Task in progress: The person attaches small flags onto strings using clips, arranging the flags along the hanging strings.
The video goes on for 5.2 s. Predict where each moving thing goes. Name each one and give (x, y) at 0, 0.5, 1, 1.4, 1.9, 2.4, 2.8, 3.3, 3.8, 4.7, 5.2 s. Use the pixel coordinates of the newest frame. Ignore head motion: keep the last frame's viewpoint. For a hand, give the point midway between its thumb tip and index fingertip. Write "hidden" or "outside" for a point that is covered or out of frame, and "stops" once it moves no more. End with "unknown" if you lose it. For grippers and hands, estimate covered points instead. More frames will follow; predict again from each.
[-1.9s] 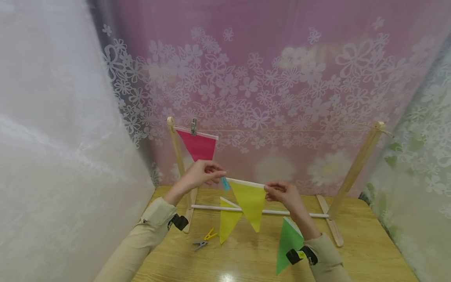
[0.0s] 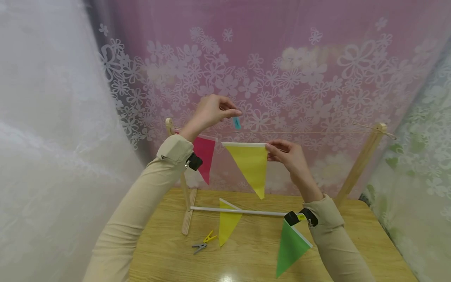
yellow triangular flag: (251, 163) (251, 161) (250, 161) (249, 159) (249, 158) (248, 157) (248, 158) (249, 157) (247, 158) stops
blue clothespin: (237, 122) (242, 125) (243, 126) (243, 131) stops
left hand: (244, 113) (249, 116) (251, 118) (251, 123) (252, 126) (253, 126) (253, 128) (253, 127) (254, 127) (255, 126) (254, 119)

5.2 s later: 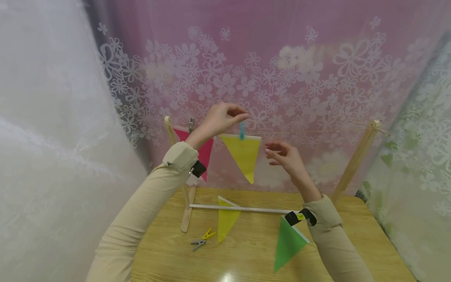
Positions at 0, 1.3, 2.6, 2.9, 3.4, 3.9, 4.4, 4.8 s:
left hand: (252, 117) (222, 153) (216, 213) (216, 221) (215, 232) stops
right hand: (269, 147) (287, 185) (306, 217) (310, 229) (313, 237) (311, 238) stops

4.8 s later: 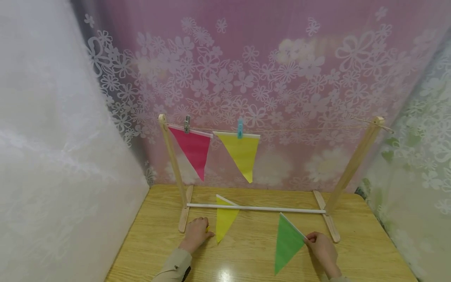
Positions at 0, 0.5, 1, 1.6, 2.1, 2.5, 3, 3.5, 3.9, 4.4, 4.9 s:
green triangular flag: (288, 241) (290, 246) (291, 246) (289, 240) (285, 231) (284, 224) (281, 218) (283, 210) (286, 203) (288, 197) (291, 190)
yellow clothespin: (207, 230) (206, 231) (208, 229) (217, 231) (226, 225) (231, 220) (239, 212) (248, 202) (255, 195) (259, 185) (266, 177)
left hand: (216, 231) (214, 230) (215, 227) (226, 220) (233, 215) (238, 210) (244, 202) (253, 193) (260, 185) (264, 174) (271, 166)
right hand: (310, 239) (309, 237) (307, 231) (303, 223) (300, 215) (300, 209) (298, 203) (300, 195) (306, 188) (308, 182) (310, 175)

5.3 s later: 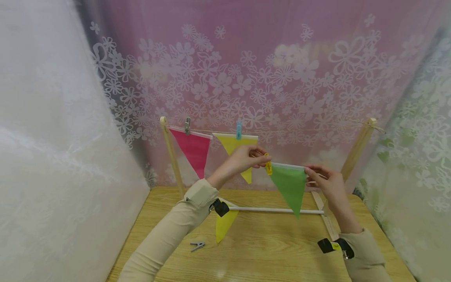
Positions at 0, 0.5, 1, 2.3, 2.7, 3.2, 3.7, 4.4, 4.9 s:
green triangular flag: (291, 183) (292, 171) (295, 162) (293, 156) stops
yellow clothespin: (268, 167) (278, 145) (286, 125) (287, 127) (287, 130) (287, 131) stops
left hand: (274, 157) (283, 136) (290, 116) (291, 118) (292, 121) (292, 122) (292, 124) stops
right hand: (308, 169) (312, 155) (315, 144) (312, 137) (311, 135) (312, 135) (313, 134) (313, 138) (311, 138)

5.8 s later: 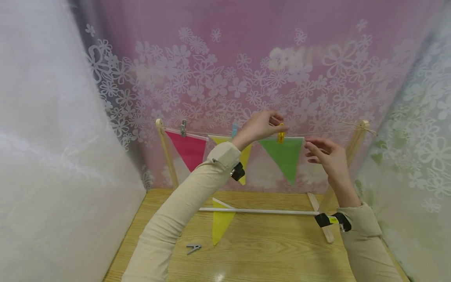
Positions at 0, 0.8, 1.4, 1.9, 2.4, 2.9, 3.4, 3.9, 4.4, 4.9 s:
left hand: (290, 124) (266, 119) (242, 148) (228, 172) (214, 195) (203, 224) (199, 240) stops
right hand: (310, 143) (305, 159) (289, 176) (269, 188) (249, 203) (233, 218) (226, 229) (228, 235) (229, 237) (233, 241)

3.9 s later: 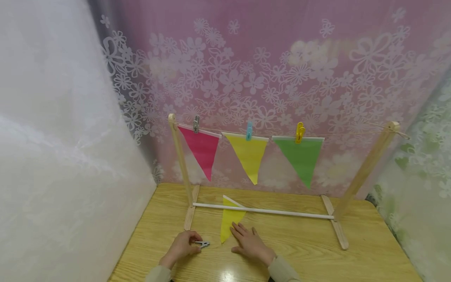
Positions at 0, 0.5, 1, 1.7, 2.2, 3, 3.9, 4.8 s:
yellow triangular flag: (231, 218) (233, 219) (237, 224) (243, 227) (247, 229) (253, 234) (255, 232) (258, 240)
gray clothespin: (202, 244) (202, 245) (200, 244) (201, 239) (203, 237) (203, 238) (207, 234) (208, 232)
left hand: (207, 245) (206, 246) (205, 245) (207, 238) (209, 235) (210, 234) (212, 230) (213, 229)
right hand: (235, 238) (237, 241) (241, 245) (247, 248) (251, 252) (257, 256) (268, 218) (274, 229)

